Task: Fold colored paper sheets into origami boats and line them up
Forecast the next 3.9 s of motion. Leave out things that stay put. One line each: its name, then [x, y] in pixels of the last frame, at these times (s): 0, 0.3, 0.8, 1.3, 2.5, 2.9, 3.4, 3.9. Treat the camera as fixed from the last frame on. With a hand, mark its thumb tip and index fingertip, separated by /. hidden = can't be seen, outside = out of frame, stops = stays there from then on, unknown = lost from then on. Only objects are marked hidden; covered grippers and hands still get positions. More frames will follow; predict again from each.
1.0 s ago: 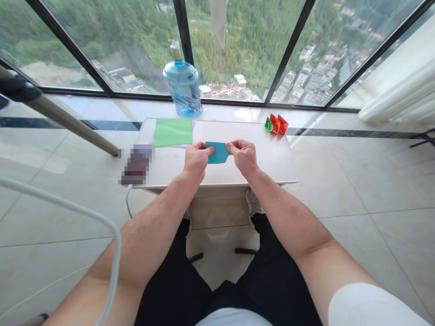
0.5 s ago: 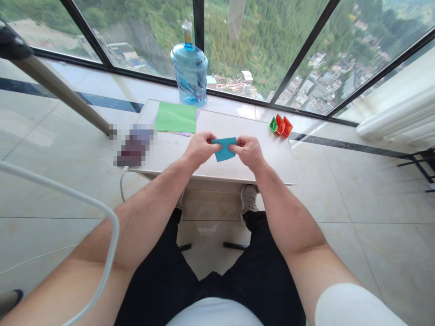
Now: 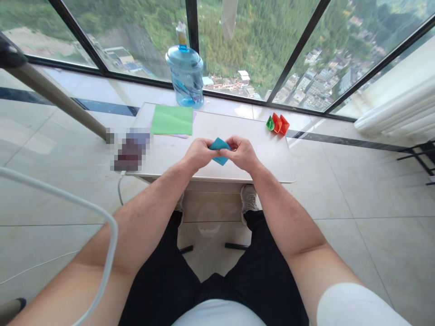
blue folded origami paper: [220, 150] [217, 141] [216, 141] [213, 142] [216, 144] [219, 147] stops
right hand: [221, 151]/[224, 150] [219, 144]/[223, 141] [220, 141]/[222, 139] [224, 143]/[224, 140] [218, 143]/[220, 141] [223, 139]/[224, 141] stops

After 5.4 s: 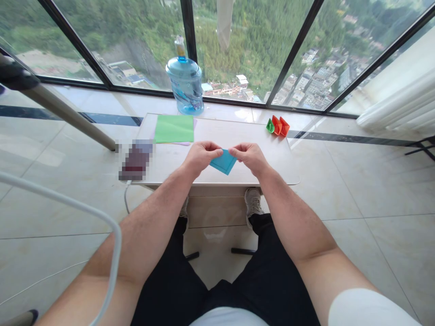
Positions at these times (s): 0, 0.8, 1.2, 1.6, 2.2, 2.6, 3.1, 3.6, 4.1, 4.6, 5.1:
blue folded origami paper: [224, 160] [223, 143] [225, 144] [226, 143] [230, 146] [227, 144] [228, 144] [228, 143] [227, 144] [224, 142] [223, 143]
left hand: [225, 150]/[219, 151] [219, 146]/[214, 136] [221, 149]/[214, 140] [221, 147]/[217, 142] [222, 147]/[220, 143] [218, 145]/[216, 142] [220, 145]/[216, 141] [217, 146]/[215, 143] [217, 146]/[211, 141] [221, 143]/[212, 140] [228, 148]/[220, 146]
right hand: [228, 150]/[231, 153] [232, 147]/[234, 140] [233, 148]/[237, 145] [235, 148]/[231, 146] [234, 149]/[231, 149] [235, 148]/[230, 143] [237, 149]/[230, 143] [237, 150]/[229, 145] [237, 154]/[231, 152] [234, 146]/[235, 139] [230, 147]/[233, 148]

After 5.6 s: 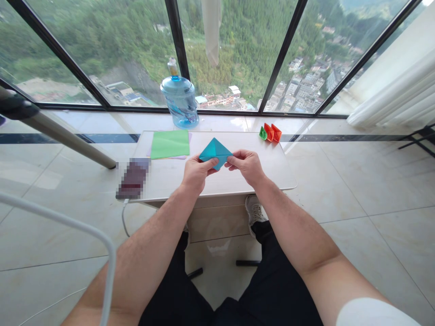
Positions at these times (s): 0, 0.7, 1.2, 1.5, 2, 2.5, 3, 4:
left hand: [221, 159]/[216, 156] [220, 159]/[215, 159] [215, 154]/[208, 158] [215, 154]/[207, 158] [215, 154]/[207, 160] [211, 152]/[208, 156] [210, 158]/[209, 160] [209, 154]/[206, 160]

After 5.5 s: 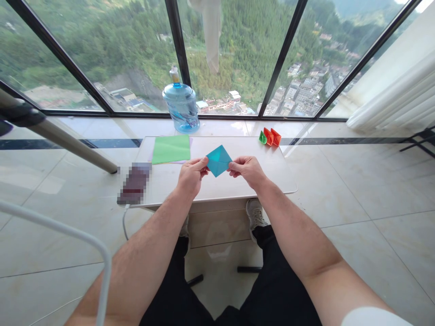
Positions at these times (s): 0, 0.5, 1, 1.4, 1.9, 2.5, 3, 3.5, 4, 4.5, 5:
blue folded origami paper: [218, 160] [222, 154] [223, 162] [224, 164] stops
left hand: [211, 158]/[208, 165] [221, 164]/[222, 162] [218, 163]/[216, 163] [220, 167]/[218, 166] [220, 166]/[218, 163] [215, 168]/[214, 166] [222, 167]/[217, 159] [223, 164]/[219, 164] [221, 164]/[216, 166] [225, 165]/[219, 165] [226, 166]/[219, 165]
right hand: [226, 163]/[229, 169] [218, 161]/[219, 164] [227, 164]/[229, 168] [225, 166]/[228, 168] [232, 167]/[228, 168] [234, 171]/[230, 168] [224, 167]/[224, 160] [223, 166]/[225, 165] [223, 165]/[225, 165] [222, 166]/[224, 164] [226, 163]/[227, 163]

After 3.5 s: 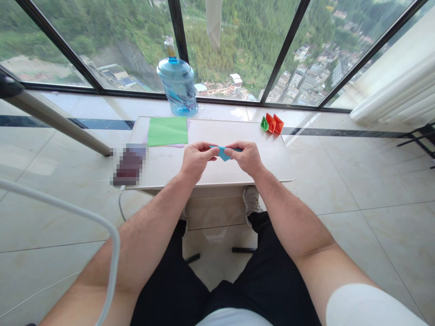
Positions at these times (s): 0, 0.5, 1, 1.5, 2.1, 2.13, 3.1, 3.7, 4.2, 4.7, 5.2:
right hand: [222, 150]/[224, 150] [221, 149]/[224, 150] [220, 151]/[223, 149] [225, 147]/[226, 147] [227, 146]/[227, 145] [227, 146]/[227, 145] [228, 143]/[226, 145] [224, 146]/[227, 148] [223, 148]/[227, 150] [229, 142]/[233, 146] [228, 145]/[233, 151]

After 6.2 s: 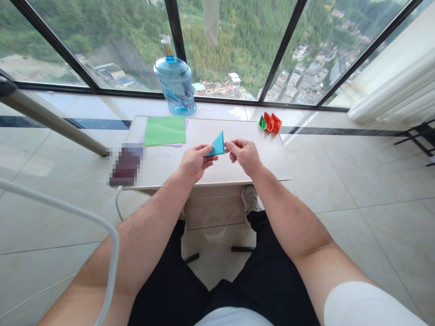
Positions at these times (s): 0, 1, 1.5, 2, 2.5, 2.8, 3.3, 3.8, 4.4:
left hand: [216, 145]/[212, 147] [227, 157]/[217, 149] [223, 158]/[220, 141] [219, 154]/[217, 149] [216, 152]/[214, 147] [218, 154]/[218, 147] [218, 153]/[217, 144] stops
right hand: [225, 141]/[227, 148] [219, 150]/[221, 149] [222, 151]/[221, 149] [224, 151]/[223, 154] [225, 149]/[225, 151] [223, 149]/[225, 147] [224, 146]/[225, 142] stops

